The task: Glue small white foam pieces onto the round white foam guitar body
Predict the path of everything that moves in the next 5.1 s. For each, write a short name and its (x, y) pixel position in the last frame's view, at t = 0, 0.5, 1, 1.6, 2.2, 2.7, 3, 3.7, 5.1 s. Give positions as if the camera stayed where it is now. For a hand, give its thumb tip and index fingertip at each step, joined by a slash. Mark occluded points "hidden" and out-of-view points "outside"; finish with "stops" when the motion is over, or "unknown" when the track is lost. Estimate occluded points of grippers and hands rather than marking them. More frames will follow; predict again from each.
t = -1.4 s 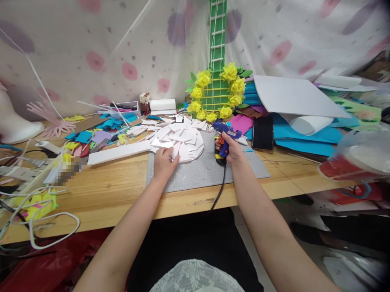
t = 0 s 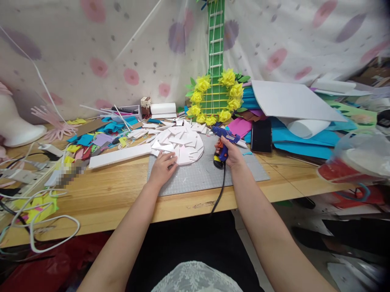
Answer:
blue hot glue gun: (224, 139) (225, 140) (225, 139) (225, 139) (225, 138) (226, 138) (225, 138) (226, 138) (189, 139)
left hand: (176, 164)/(179, 159) (176, 164)/(178, 161) (174, 158)/(178, 151) (186, 153)/(183, 142) (186, 150)/(184, 138) (147, 158)/(150, 146) (148, 160)/(151, 148) (151, 140)/(152, 139) (161, 139)/(164, 136)
right hand: (221, 136)/(219, 142) (221, 136)/(220, 142) (221, 136)/(220, 142) (221, 135)/(220, 141) (221, 135)/(220, 142) (221, 135)/(220, 141) (221, 135)/(220, 141) (222, 135)/(220, 141) (183, 144)/(188, 149)

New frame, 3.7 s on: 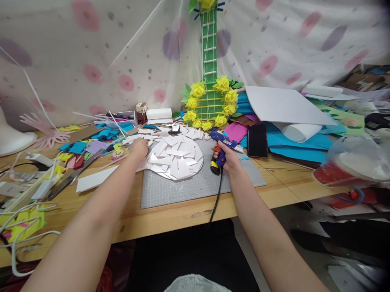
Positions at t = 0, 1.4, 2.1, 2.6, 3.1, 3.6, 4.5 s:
blue hot glue gun: (222, 144) (185, 146) (188, 139) (184, 144) (220, 142) stops
small white foam piece: hidden (159, 146) (161, 151) (160, 146) (156, 160) (162, 167) (162, 167)
left hand: (147, 146)/(148, 145) (156, 146)/(160, 143) (159, 148)/(163, 146) (158, 146)/(160, 145) (153, 164)/(156, 164) (157, 171)/(160, 172) (161, 171)/(163, 174)
right hand: (218, 142)/(217, 147) (179, 151)/(184, 156) (178, 142)/(186, 148) (178, 151)/(186, 155) (223, 138)/(218, 143) (223, 139)/(219, 144) (220, 140)/(216, 145)

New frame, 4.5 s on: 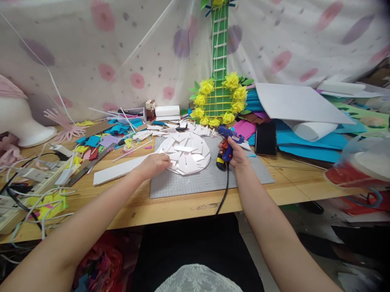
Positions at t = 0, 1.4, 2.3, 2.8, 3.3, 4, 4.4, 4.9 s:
blue hot glue gun: (229, 140) (237, 138) (234, 135) (212, 135) (199, 140) (200, 134) (201, 129) (203, 130)
long white foam scrap: hidden hidden hidden (171, 135) (171, 138) (174, 140) stops
right hand: (228, 136)/(224, 142) (240, 132)/(235, 139) (235, 130)/(231, 137) (208, 136)/(207, 142) (194, 145)/(197, 150) (194, 137)/(197, 144) (194, 132)/(198, 139) (195, 134)/(201, 140)

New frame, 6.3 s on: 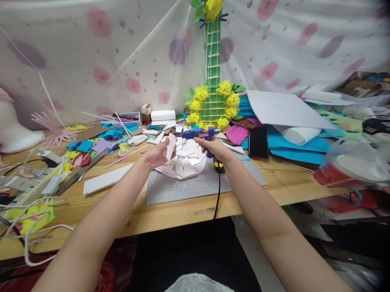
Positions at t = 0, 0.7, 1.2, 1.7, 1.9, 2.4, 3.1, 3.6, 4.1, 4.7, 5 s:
blue hot glue gun: (201, 135) (198, 144) (230, 142) (232, 143) (231, 143) (233, 143) (233, 143) (230, 143) stops
long white foam scrap: (171, 146) (170, 143) (162, 142) (170, 142) (172, 141) (172, 142) (169, 145) hidden hidden hidden hidden
left hand: (170, 136)/(175, 142) (170, 133)/(175, 138) (165, 135)/(162, 137) (176, 147)/(169, 143) (179, 147)/(171, 142) (179, 149)/(170, 143) (170, 145)/(168, 142) (171, 154)/(173, 146) (172, 155)/(173, 147) (175, 154)/(175, 146) (179, 157)/(176, 147)
right hand: (194, 139)/(203, 146) (193, 149)/(202, 153) (233, 136)/(227, 143) (234, 136)/(229, 144) (234, 137)/(229, 144) (235, 136)/(229, 144) (234, 138)/(229, 144) (232, 138)/(227, 145) stops

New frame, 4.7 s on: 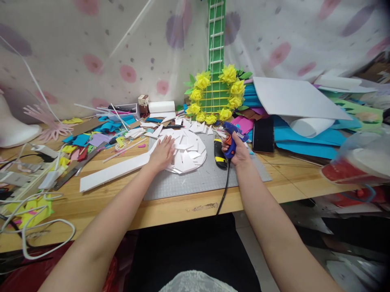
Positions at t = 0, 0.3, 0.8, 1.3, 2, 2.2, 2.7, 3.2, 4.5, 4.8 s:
blue hot glue gun: (232, 136) (231, 136) (229, 136) (230, 136) (229, 138) (229, 137) (212, 138) (193, 140) (191, 140) (190, 140)
left hand: (173, 148)/(174, 140) (178, 151)/(174, 140) (179, 152)/(176, 141) (167, 143)/(161, 128) (150, 138)/(155, 137) (151, 135)/(151, 136) (161, 135)/(167, 138) (165, 137)/(171, 139) stops
right hand: (233, 130)/(228, 138) (232, 130)/(227, 138) (231, 130)/(227, 138) (232, 130)/(228, 138) (229, 130)/(226, 138) (230, 130)/(227, 138) (207, 140)/(206, 144) (187, 146)/(193, 150) (186, 146)/(195, 150) (185, 148)/(191, 149)

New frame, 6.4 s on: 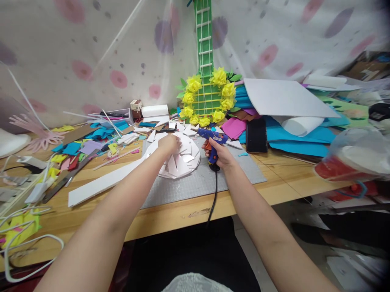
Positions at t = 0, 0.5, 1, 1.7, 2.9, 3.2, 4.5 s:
blue hot glue gun: (213, 140) (212, 140) (208, 141) (213, 139) (211, 140) (207, 142) (191, 132)
round white foam guitar body with neck: (175, 157) (175, 157) (175, 157) (173, 157) (170, 164) stops
small white foam piece: hidden hidden hidden hidden hidden (152, 130) (162, 144)
left hand: (181, 144)/(179, 144) (178, 137)/(177, 139) (177, 146)/(173, 136) (167, 141)/(162, 132) (158, 140)/(155, 136) (154, 132)/(154, 134) (158, 142)/(164, 141)
right hand: (209, 139)/(206, 144) (207, 139)/(205, 145) (201, 141)/(201, 144) (208, 138)/(208, 141) (206, 141)/(206, 143) (201, 142)/(200, 146) (183, 135)/(188, 142)

